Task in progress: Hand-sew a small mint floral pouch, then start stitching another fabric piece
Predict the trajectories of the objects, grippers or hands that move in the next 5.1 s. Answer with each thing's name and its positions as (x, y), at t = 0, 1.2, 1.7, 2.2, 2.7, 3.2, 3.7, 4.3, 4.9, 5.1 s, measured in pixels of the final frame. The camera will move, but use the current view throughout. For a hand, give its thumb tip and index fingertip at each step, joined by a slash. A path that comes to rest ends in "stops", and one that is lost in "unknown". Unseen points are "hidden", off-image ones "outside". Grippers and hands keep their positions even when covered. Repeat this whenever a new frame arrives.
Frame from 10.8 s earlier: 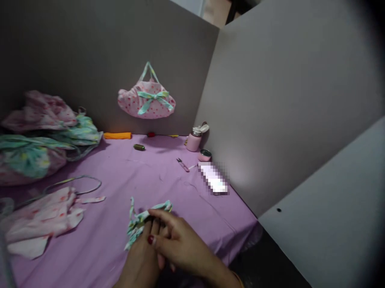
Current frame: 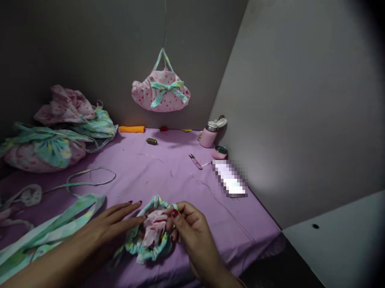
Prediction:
small mint floral pouch: (150, 230) (153, 209) (154, 207) (156, 203) (155, 202) (152, 207) (146, 207) (146, 209) (151, 208) (151, 207)
right hand: (172, 209)/(168, 217) (128, 254)/(131, 243) unknown

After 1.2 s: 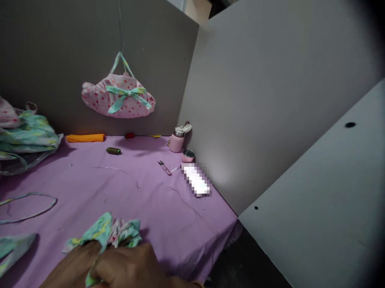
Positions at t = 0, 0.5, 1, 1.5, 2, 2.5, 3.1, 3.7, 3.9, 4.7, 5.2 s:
small mint floral pouch: (108, 234) (108, 230) (108, 226) (111, 224) (107, 231) (100, 233) (98, 236) (102, 234) (103, 233) (114, 241) (114, 226)

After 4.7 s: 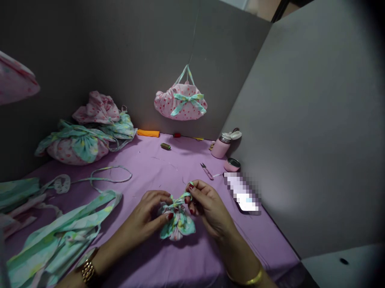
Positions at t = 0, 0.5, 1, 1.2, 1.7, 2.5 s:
small mint floral pouch: (177, 220) (175, 208) (178, 216) (176, 212) (179, 217) (183, 222)
left hand: (171, 213)/(174, 201) (167, 188)/(167, 197) (180, 195)/(174, 202) (184, 214)/(179, 199) (181, 212)/(179, 200) (182, 231)/(189, 231)
right hand: (186, 186)/(188, 192) (188, 208)/(190, 210) (181, 216)/(178, 205) (184, 214)/(183, 205) (186, 214)/(184, 216) (192, 208)/(193, 207)

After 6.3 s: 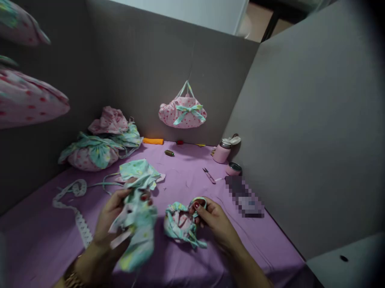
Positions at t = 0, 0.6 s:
small mint floral pouch: (180, 223) (189, 213)
long mint floral fabric strip: (138, 228) (197, 237)
left hand: (145, 189)/(146, 189) (183, 238)/(202, 228)

